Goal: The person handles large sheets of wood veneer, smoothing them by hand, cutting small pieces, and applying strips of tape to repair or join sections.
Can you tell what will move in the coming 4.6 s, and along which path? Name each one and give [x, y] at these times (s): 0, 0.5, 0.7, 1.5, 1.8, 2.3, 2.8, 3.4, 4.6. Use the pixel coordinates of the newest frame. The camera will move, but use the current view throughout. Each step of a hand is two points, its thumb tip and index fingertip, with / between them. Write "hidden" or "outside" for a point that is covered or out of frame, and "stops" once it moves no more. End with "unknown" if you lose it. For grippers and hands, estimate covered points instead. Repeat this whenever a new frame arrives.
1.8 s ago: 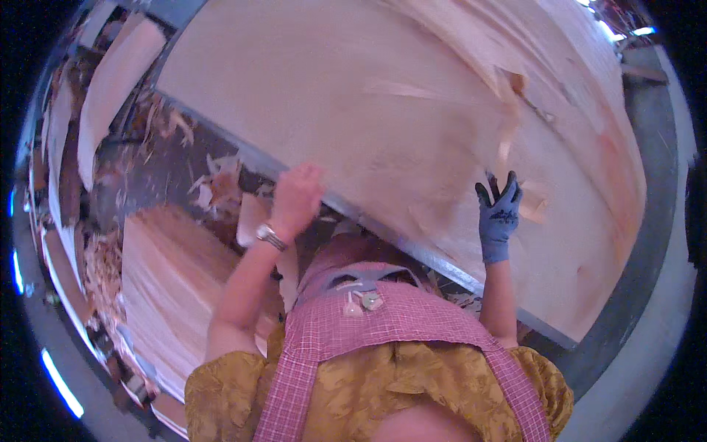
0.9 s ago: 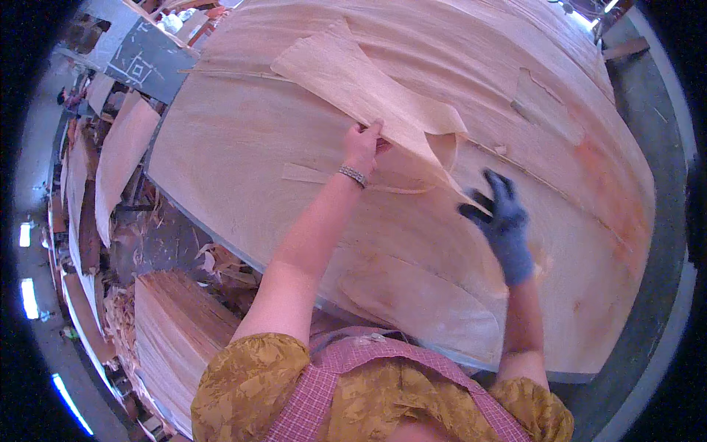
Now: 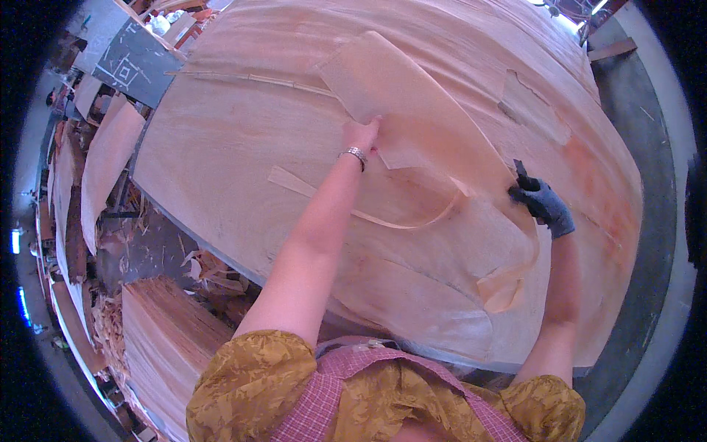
large veneer piece: [425, 119] [425, 120] [426, 121] [356, 194] [321, 213] [307, 222] [307, 220] [311, 217] [332, 200]
small cutting knife: [521, 172] [529, 177] [541, 177] [383, 254] [369, 273] [314, 257] [288, 250] [405, 243] [402, 153]
left hand: [378, 120]/[374, 129] [368, 105]/[363, 113] [361, 91]/[358, 97] [292, 197]/[295, 201] [266, 234]/[271, 237] [263, 252]/[257, 253] [274, 247]/[265, 236] [291, 256]/[260, 237] [289, 250]/[251, 229]
right hand: [514, 192]/[508, 189] [525, 198]/[520, 195] [535, 197]/[535, 193] [394, 250]/[390, 235] [382, 269]/[375, 256] [323, 271]/[327, 265] [300, 263]/[299, 250] [405, 248]/[401, 242] [400, 175]/[408, 157]

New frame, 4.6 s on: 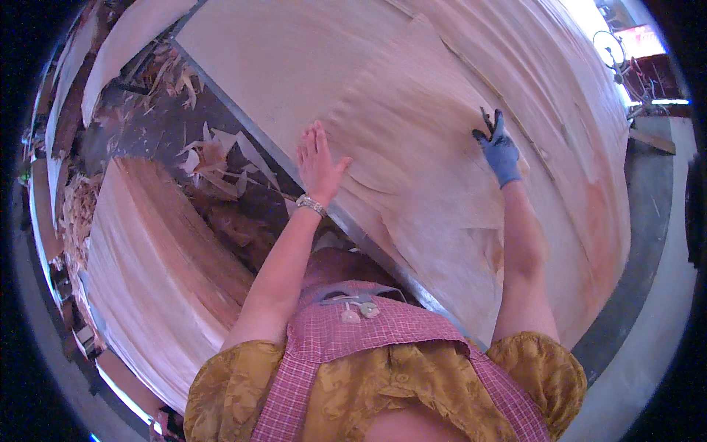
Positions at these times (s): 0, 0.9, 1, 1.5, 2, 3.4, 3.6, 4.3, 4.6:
large veneer piece: [420, 127] [447, 146] [465, 153] [577, 115] [564, 118] stops
small cutting knife: [486, 119] [574, 142] [579, 131] [604, 130] [403, 141] hidden hidden outside [181, 127]
long white tape strip: hidden hidden hidden hidden hidden outside outside [133, 22] [147, 124]
left hand: [347, 159]/[319, 123] [361, 156]/[320, 118] [378, 149]/[333, 111] [268, 129]/[266, 121] [204, 1]/[213, 6] [194, 15]/[201, 20] [194, 10]/[200, 18] unknown
right hand: [479, 135]/[488, 125] [555, 162]/[556, 161] [567, 149]/[567, 150] [600, 141]/[603, 135] [390, 154]/[390, 154] unknown

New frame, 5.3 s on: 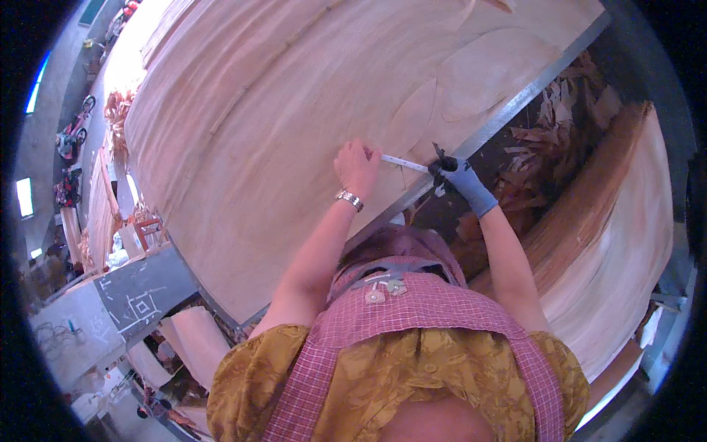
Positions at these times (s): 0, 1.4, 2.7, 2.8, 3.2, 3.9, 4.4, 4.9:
small cutting knife: [440, 154] [512, 126] [559, 68] [558, 68] [561, 69] [560, 68] [570, 78] [528, 115]
long white tape strip: [409, 165] [494, 122] [551, 64] [551, 64] [554, 67] [553, 64] [555, 80] [519, 118]
long veneer patch: [464, 88] [471, 93] [483, 91] [481, 93] [478, 88] [480, 87] [474, 91] [474, 91]
short white tape piece: hidden [403, 158] [411, 146] [413, 146] [417, 145] [418, 146] [421, 140] [422, 147]
left hand: [375, 153]/[366, 153] [402, 193]/[398, 164] [414, 206]/[402, 175] [415, 206]/[403, 175] [421, 206]/[406, 172] [418, 207]/[406, 173] [421, 200]/[403, 169] [396, 169]/[378, 167]
right hand: [433, 170]/[430, 171] [497, 135]/[497, 138] [549, 61]/[547, 63] [547, 62]/[546, 65] [549, 67]/[547, 69] [549, 64]/[547, 64] [564, 81]/[558, 77] [532, 128]/[524, 119]

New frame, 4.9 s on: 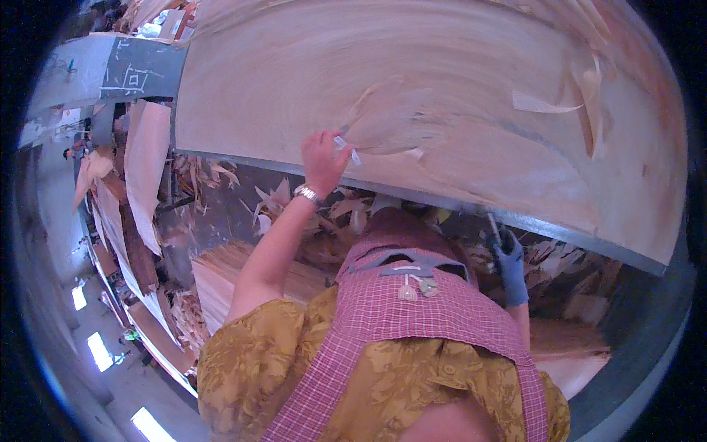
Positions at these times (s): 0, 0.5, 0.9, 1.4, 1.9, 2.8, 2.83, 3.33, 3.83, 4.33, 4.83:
small cutting knife: [503, 232] [464, 208] [442, 107] [427, 118] [427, 130] [438, 173] stops
long white tape strip: [493, 224] [453, 201] [437, 115] [420, 112] [416, 120] [431, 170] stops
small leaf-shaped veneer piece: hidden [399, 109] [394, 125] [390, 131] [387, 94] [275, 76] stops
short white tape piece: [348, 150] [331, 133] stops
left hand: [348, 147]/[337, 133] [360, 125]/[356, 123] [360, 129]/[358, 123] [358, 130]/[363, 114] [358, 84]/[350, 85] [348, 164]/[343, 164] [347, 162]/[342, 162] [353, 156]/[344, 159] [353, 158]/[346, 159] [351, 166]/[354, 162] [360, 152]/[351, 150]
right hand: [492, 243]/[497, 230] [454, 217]/[458, 205] [427, 121]/[428, 114] [419, 129]/[426, 112] [419, 137]/[423, 118] [441, 192]/[438, 161] stops

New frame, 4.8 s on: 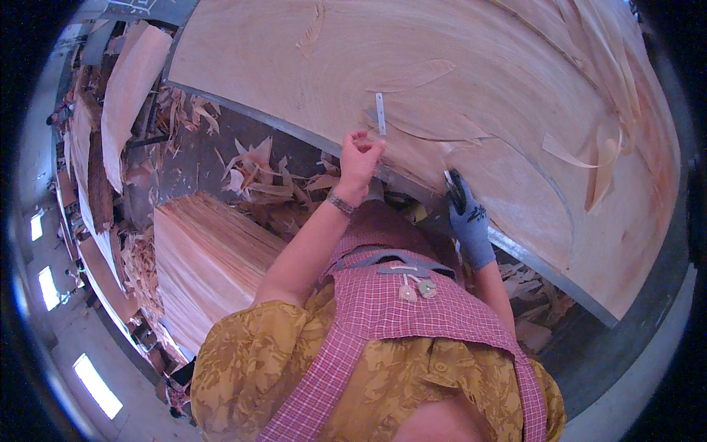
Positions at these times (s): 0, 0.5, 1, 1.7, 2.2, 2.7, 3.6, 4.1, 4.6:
small cutting knife: [455, 185] [456, 185] [464, 194] [459, 208] [441, 168] [443, 172] [475, 166] [475, 167] [494, 202]
long white tape strip: [449, 178] [449, 178] [452, 189] [448, 201] [434, 162] [431, 169] [450, 158] [450, 165] [481, 187]
left hand: [383, 140]/[371, 135] [384, 138]/[367, 134] [378, 134]/[358, 132] [361, 139]/[342, 134] [397, 160]/[397, 156] [430, 151]/[432, 152] [449, 130]/[443, 120] [437, 171]/[451, 148] [441, 174]/[458, 148]
right hand: [452, 202]/[459, 173] [453, 200]/[457, 175] [457, 206]/[461, 179] [445, 224]/[450, 201] [437, 184]/[428, 180] [435, 185]/[423, 183] [458, 173]/[452, 172] [456, 173]/[452, 173] [491, 206]/[492, 200]

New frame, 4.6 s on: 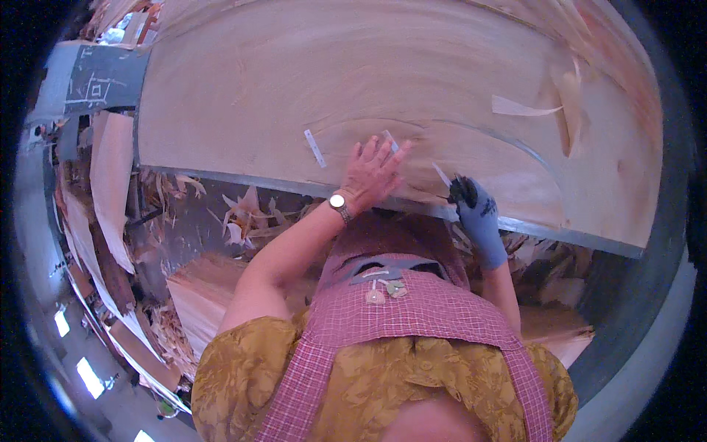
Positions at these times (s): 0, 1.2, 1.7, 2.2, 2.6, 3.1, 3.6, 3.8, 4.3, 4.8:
small cutting knife: [461, 186] [490, 137] [456, 111] [473, 120] [470, 119] [469, 118] [469, 118] [468, 118] [469, 117] [451, 109]
long white tape strip: [442, 176] [480, 210] [457, 189] [457, 190] [457, 192] [457, 189] [457, 190] [456, 190] [456, 189] [453, 184]
left hand: [399, 176]/[406, 146] [467, 152]/[478, 137] [409, 135]/[408, 117] [420, 120]/[414, 117] [416, 113]/[415, 109] [418, 112]/[418, 107] [421, 120]/[420, 118] [422, 119]/[420, 119] [418, 118]/[415, 113] [421, 122]/[417, 120]
right hand: [458, 192]/[458, 184] [492, 149]/[494, 147] [446, 126]/[442, 127] [456, 130]/[452, 129] [454, 131]/[449, 129] [453, 131]/[448, 130] [452, 133]/[448, 128] [452, 132]/[448, 128] [452, 129]/[448, 129] [437, 122]/[437, 125]

